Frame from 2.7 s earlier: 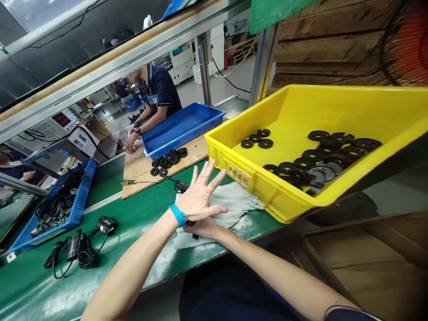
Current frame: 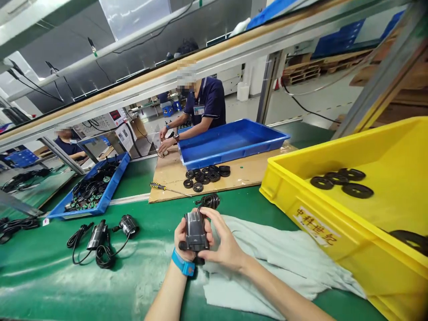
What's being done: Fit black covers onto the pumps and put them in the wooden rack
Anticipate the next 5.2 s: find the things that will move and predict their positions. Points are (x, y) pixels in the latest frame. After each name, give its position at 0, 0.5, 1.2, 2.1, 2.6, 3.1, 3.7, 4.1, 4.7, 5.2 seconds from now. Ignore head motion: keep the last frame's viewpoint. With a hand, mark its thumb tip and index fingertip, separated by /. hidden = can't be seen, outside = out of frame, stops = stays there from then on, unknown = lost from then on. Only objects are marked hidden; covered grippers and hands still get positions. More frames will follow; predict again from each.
black pump with cable: (195, 232) (199, 236) (206, 235) (212, 231) (211, 235) (212, 232) (199, 232) (184, 224) (165, 214) (154, 212)
round black cover: (194, 212) (198, 215) (202, 215) (209, 213) (209, 218) (212, 216) hidden hidden hidden hidden
left hand: (184, 216)/(204, 221) (190, 220)/(198, 210) (195, 220)/(199, 213) (209, 222)/(209, 213) (211, 227)/(208, 219) (196, 219)/(200, 210) (184, 214)/(201, 214) (165, 211)/(179, 208) (158, 206)/(152, 208) (152, 207)/(140, 204)
right hand: (197, 252)/(199, 212) (201, 257)/(202, 212) (204, 255)/(206, 209) (213, 220)/(212, 213) (215, 227)/(211, 215) (216, 229)/(214, 214) (211, 234)/(203, 221) (204, 234)/(200, 229) (196, 238)/(198, 240) (196, 242)/(197, 243)

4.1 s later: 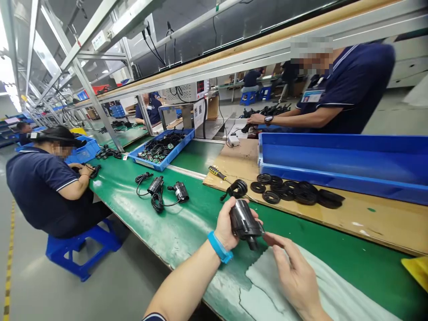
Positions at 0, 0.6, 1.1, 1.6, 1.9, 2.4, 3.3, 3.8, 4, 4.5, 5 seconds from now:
black pump with cable: (245, 221) (219, 200) (209, 192) stops
black pump with cable: (181, 192) (181, 192) (181, 192) (181, 192) (182, 201) (212, 244) (276, 245) (315, 273) (311, 271) (302, 259) (315, 301)
left hand: (234, 198)/(249, 203) (218, 189)/(208, 187) (211, 186)/(200, 178) (169, 210)/(171, 212) (190, 214)/(195, 223) (257, 263)/(257, 258) (328, 272)/(308, 243) (368, 316)/(339, 270) (366, 311)/(345, 270) (344, 282)/(325, 242) (355, 318)/(363, 291)
right hand: (274, 248)/(266, 239) (261, 245)/(258, 246) (256, 247)/(252, 247) (252, 248)/(249, 247) (255, 245)/(249, 246) (266, 271)/(268, 259) outside outside/(409, 297) (387, 303)/(371, 277) (410, 300)/(388, 301) outside/(386, 313)

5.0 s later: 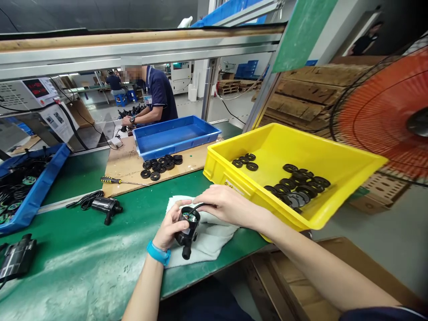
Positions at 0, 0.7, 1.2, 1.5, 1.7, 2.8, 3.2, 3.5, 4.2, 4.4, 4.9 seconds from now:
black pump with cable: (188, 225) (191, 219) (186, 215) (185, 215) (179, 212) (182, 215) (181, 216) (180, 215) (179, 212) stops
left hand: (189, 223)/(192, 204) (197, 226)/(195, 206) (199, 225)/(191, 206) (198, 225)/(190, 206) (192, 220)/(183, 202) (195, 225)/(188, 204) (194, 228)/(188, 204) (194, 226)/(188, 204) (192, 220)/(186, 200) (189, 217)/(184, 199) (191, 216)/(184, 201)
right hand: (197, 206)/(194, 209) (203, 219)/(210, 225) (192, 211)/(196, 217) (198, 219)/(202, 226) (199, 236)/(201, 241) (203, 217)/(190, 212) (197, 214)/(186, 216) (189, 210)/(187, 215) (185, 203)/(184, 208) (186, 203)/(180, 202) (187, 206)/(189, 204)

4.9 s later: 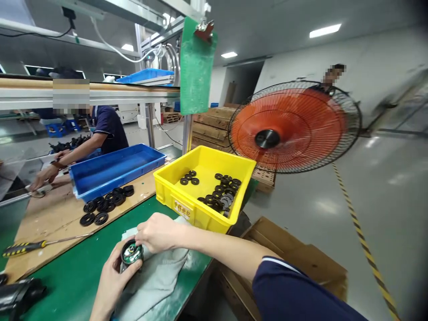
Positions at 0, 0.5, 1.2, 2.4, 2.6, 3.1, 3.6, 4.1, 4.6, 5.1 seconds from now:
black pump with cable: (132, 254) (128, 256) (130, 257) (129, 266) (130, 262) stops
left hand: (140, 258)/(134, 240) (141, 261)/(135, 240) (143, 261)/(135, 241) (132, 246)/(128, 244) (132, 244)/(126, 243) (128, 243)/(121, 243) (129, 243)/(122, 243) (134, 244)/(130, 243) (117, 235)/(133, 244) (118, 234)/(132, 244)
right hand: (135, 246)/(138, 243) (139, 242)/(143, 243) (138, 239)/(144, 241) (133, 243)/(132, 241) (134, 241)/(133, 239) (130, 236)/(133, 239) (129, 232)/(130, 235) (131, 236)/(135, 235) (129, 240)/(136, 240) (130, 240)/(139, 240)

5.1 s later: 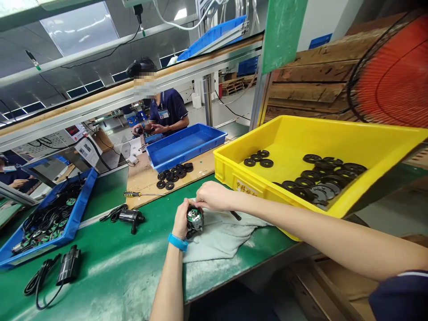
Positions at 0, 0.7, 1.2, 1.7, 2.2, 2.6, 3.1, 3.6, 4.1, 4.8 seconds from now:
round black cover: hidden hidden (165, 191) (165, 191) (165, 191) (167, 192) (170, 194) (159, 213) (170, 214) (191, 214)
left hand: (187, 198)/(197, 208) (188, 201)/(200, 209) (188, 202)/(202, 210) (187, 203)/(200, 209) (178, 199)/(193, 203) (174, 193)/(177, 190) (175, 199)/(174, 200) (154, 214)/(159, 210) (166, 215)/(167, 211) (195, 220)/(189, 209)

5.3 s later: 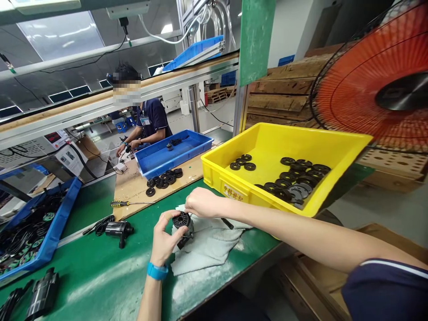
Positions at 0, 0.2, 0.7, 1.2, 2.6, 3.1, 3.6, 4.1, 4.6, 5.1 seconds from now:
left hand: (186, 225)/(181, 214) (184, 225)/(181, 213) (184, 225)/(180, 214) (186, 225)/(181, 212) (175, 222)/(169, 213) (179, 224)/(175, 215) (184, 226)/(180, 218) (186, 226)/(182, 220) (187, 227)/(182, 214) (188, 225)/(185, 214)

